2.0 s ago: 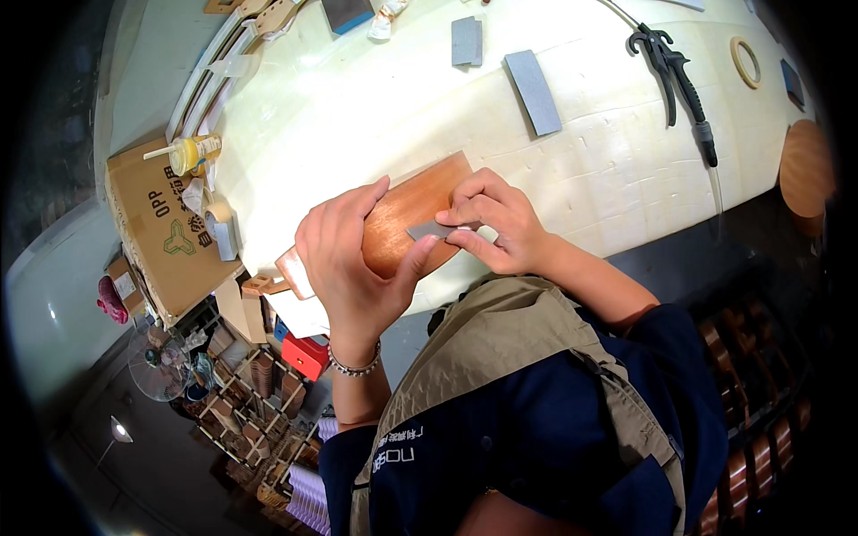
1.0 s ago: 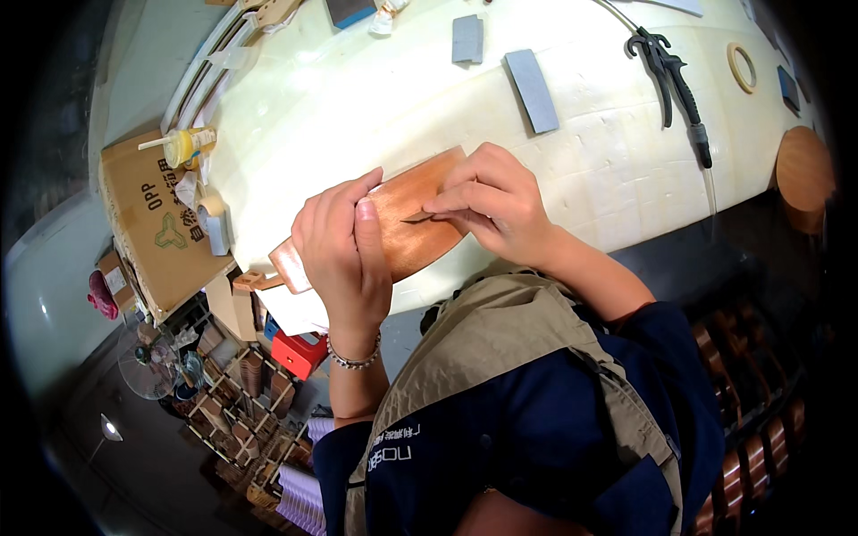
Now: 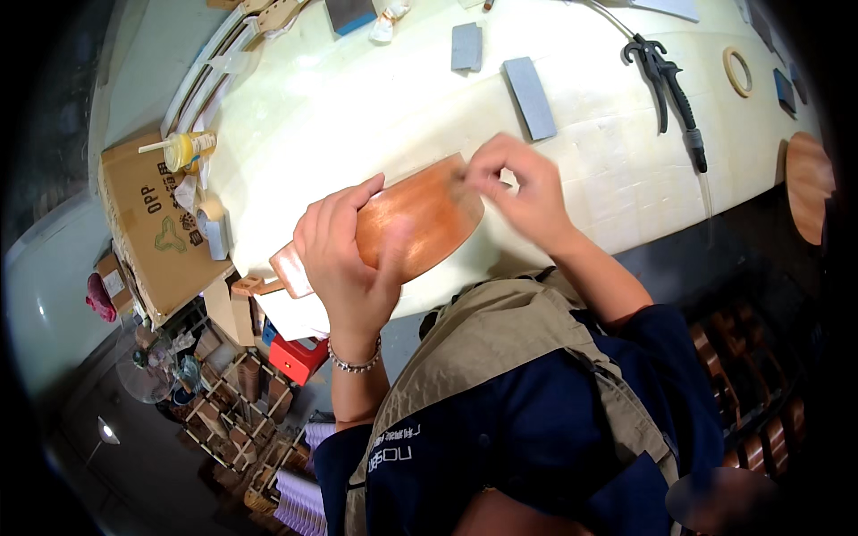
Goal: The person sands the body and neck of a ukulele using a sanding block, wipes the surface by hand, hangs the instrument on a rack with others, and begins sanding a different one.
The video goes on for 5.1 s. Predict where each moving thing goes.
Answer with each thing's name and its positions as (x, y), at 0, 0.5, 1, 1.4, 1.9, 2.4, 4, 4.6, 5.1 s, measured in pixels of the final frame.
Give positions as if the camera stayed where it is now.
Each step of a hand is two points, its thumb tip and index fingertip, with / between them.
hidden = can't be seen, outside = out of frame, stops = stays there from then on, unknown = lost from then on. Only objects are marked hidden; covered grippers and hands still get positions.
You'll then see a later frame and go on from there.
wooden ukulele: (399, 225) (368, 243) (360, 191) (366, 201) (343, 201) (347, 224) (371, 287) (342, 294) (332, 304)
small metal scraper blade: (460, 185) (432, 63) stops
gray rectangular sanding pad: (530, 98) (517, 91) (452, 183) (390, 223) (379, 195) (412, 161) (369, 257) (504, 159) (318, 311)
left hand: (398, 215)/(380, 186) (275, 261)/(256, 233) (282, 259)/(292, 250) (240, 288)/(250, 288) (286, 263)/(288, 249) (299, 250)/(303, 231) (292, 260)/(230, 208) (212, 346)/(205, 296) (226, 307)/(233, 280)
right hand: (467, 184)/(467, 174) (502, 141)/(504, 62) (489, 214)/(471, 170) (396, 261)/(375, 202) (378, 260)/(359, 179) (393, 263)/(378, 174) (416, 313)/(406, 189) (486, 210)/(479, 120) (369, 330)/(303, 235)

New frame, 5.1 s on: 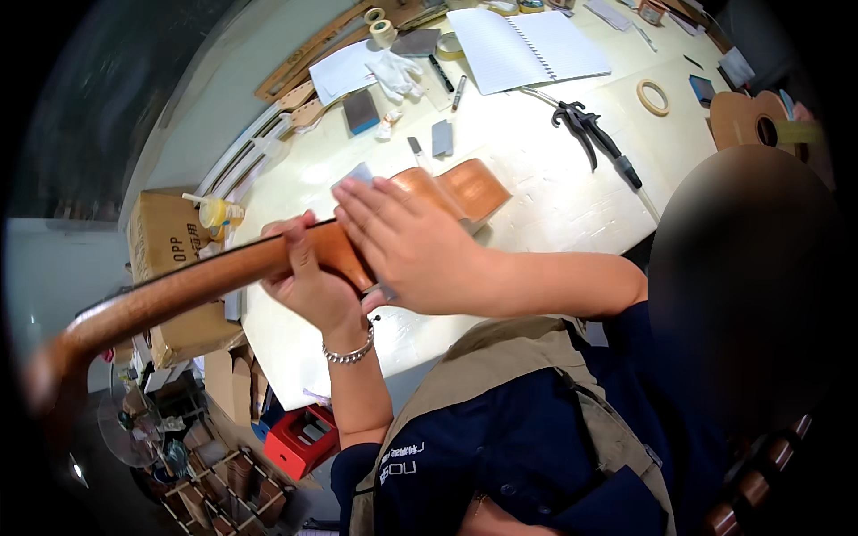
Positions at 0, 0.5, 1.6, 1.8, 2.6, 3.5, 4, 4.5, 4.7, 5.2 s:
wooden ukulele: (351, 248) (355, 281) (372, 296) (359, 290) (360, 296) (362, 291) (376, 276) (374, 259) (388, 247) (464, 162)
gray rectangular sanding pad: (357, 188) (444, 187) (295, 272) (402, 181) (413, 206) (433, 226) (293, 311) (325, 311) (471, 239) (551, 205)
left hand: (286, 226)/(288, 227) (240, 331)/(252, 332) (267, 365)/(287, 377) (263, 365)/(285, 377) (266, 359)/(284, 371) (261, 360)/(278, 372) (263, 357)/(276, 369) (247, 340)/(257, 341) (249, 302)/(259, 303) (430, 246)/(417, 231)
right hand: (373, 292)/(342, 199) (450, 209)/(430, 173) (339, 308)/(303, 264) (392, 214)/(386, 181) (406, 243)/(390, 213) (433, 276)/(421, 236) (341, 324)/(302, 283) (365, 357)/(335, 311) (460, 275)/(455, 240) (534, 231)/(547, 204)

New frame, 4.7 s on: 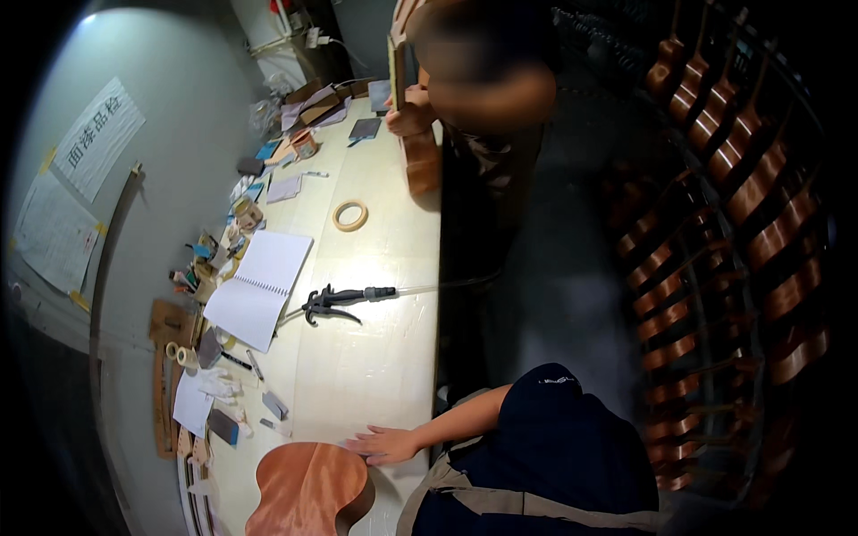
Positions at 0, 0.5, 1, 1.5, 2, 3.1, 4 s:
wooden ukulele: (308, 498) (283, 418) (343, 468) (325, 521) (330, 517) (340, 426) (322, 455)
gray rectangular sanding pad: (349, 446) (359, 379) (326, 434) (325, 480) (339, 482) (332, 341) (301, 328)
left hand: outside (323, 478)/(309, 477) (341, 491)/(307, 479) (343, 516)/(300, 517) (343, 518)/(306, 519) (336, 468)/(298, 455) (351, 480)/(313, 471)
right hand: (366, 471)/(343, 455) (369, 403)/(357, 380) (349, 451)/(320, 438) (362, 498)/(324, 482) (362, 497)/(333, 475) (331, 379)/(318, 358) (321, 360)/(302, 330)

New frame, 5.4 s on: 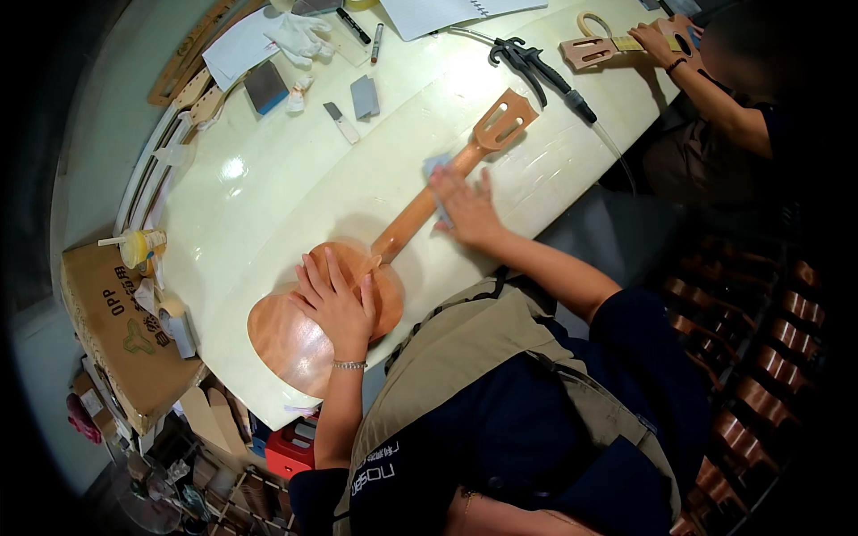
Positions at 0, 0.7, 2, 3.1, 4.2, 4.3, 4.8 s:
wooden ukulele: (359, 284) (352, 283) (358, 291) (370, 277) (374, 251) (372, 255) (354, 269)
gray rectangular sanding pad: (438, 177) (467, 146) (365, 228) (519, 131) (634, 120) (648, 122) (635, 127)
left hand: (366, 276)/(327, 252) (361, 270)/(319, 240) (381, 297)/(335, 271) (382, 300)/(336, 275) (419, 200)/(403, 198) (413, 207)/(396, 206) (392, 219)/(378, 220)
right hand: (435, 224)/(427, 181) (462, 180)/(464, 139) (387, 267)/(366, 226) (508, 162)/(516, 127) (595, 159)/(596, 124) (600, 157)/(609, 118) (584, 183)/(602, 133)

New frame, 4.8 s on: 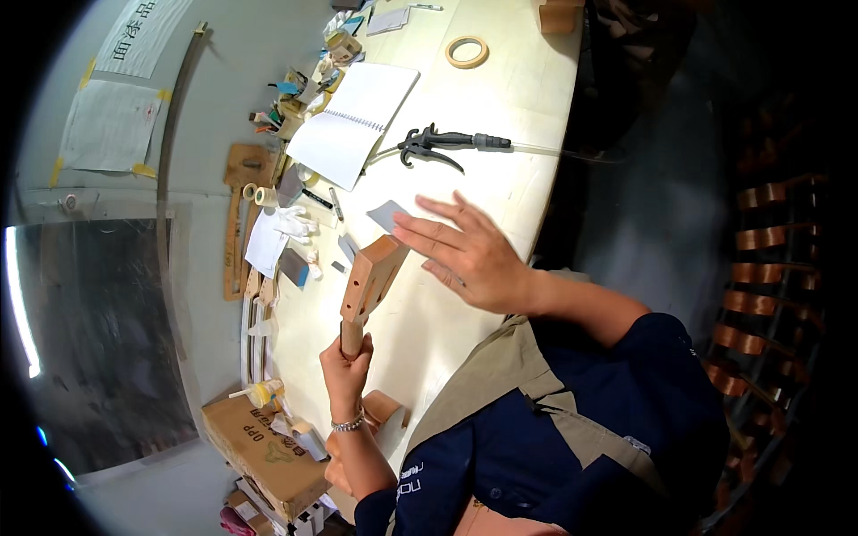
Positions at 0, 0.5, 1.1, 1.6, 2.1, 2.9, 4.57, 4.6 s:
wooden ukulele: (357, 375) (381, 391) (417, 399) (418, 376) (422, 343) (453, 469) (599, 526) (598, 522)
gray rectangular sanding pad: (391, 218) (458, 178) (432, 239) (437, 242) (413, 194) (367, 235) stops
black air blow gun: (440, 142) (440, 142) (440, 142) (440, 142) (440, 142) (419, 226) (592, 399) (586, 410)
left hand: (368, 337)/(364, 340) (385, 335)/(374, 315) (429, 328)/(421, 312) (431, 328)/(418, 313) (441, 321)/(418, 308) (389, 476)/(383, 479) outside outside
right hand: (427, 265)/(404, 225) (462, 213)/(459, 180) (449, 288)/(433, 255) (452, 287)/(434, 255) (425, 229)/(410, 198) (445, 234)/(440, 232) (583, 387)/(583, 361) (585, 399)/(589, 372)

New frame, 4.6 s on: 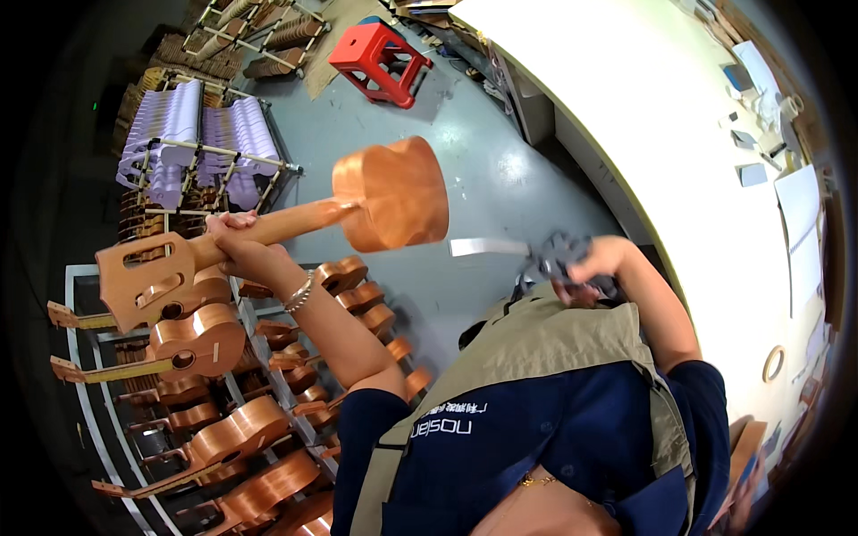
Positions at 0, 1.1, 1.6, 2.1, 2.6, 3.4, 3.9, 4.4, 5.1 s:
wooden ukulele: (365, 201) (410, 214) (463, 201) (447, 206) (320, 329) (217, 394) (205, 397) stops
black air blow gun: (563, 257) (487, 221) (719, 221) hidden hidden hidden hidden hidden hidden
wooden ukulele with inlaid rosette: (225, 442) (225, 442) (225, 442) (225, 442) (225, 442) (225, 442) (225, 442) (219, 450) (430, 185)
left hand: (214, 218)/(226, 225) (303, 154)/(315, 168) (362, 138)/(364, 156) (313, 132)/(311, 133) (168, 392)/(157, 408) (115, 437)/(112, 451) (137, 454)/(130, 476) (158, 494)/(164, 510) (210, 224)/(218, 219)
right hand: (558, 256)/(567, 271) (495, 257)/(528, 234) (711, 224)/(699, 233) (767, 186)/(773, 190) (583, 94)/(590, 76) (417, 149)/(419, 140) (430, 149)/(432, 140) (432, 172)/(430, 163) (570, 143)/(555, 144)

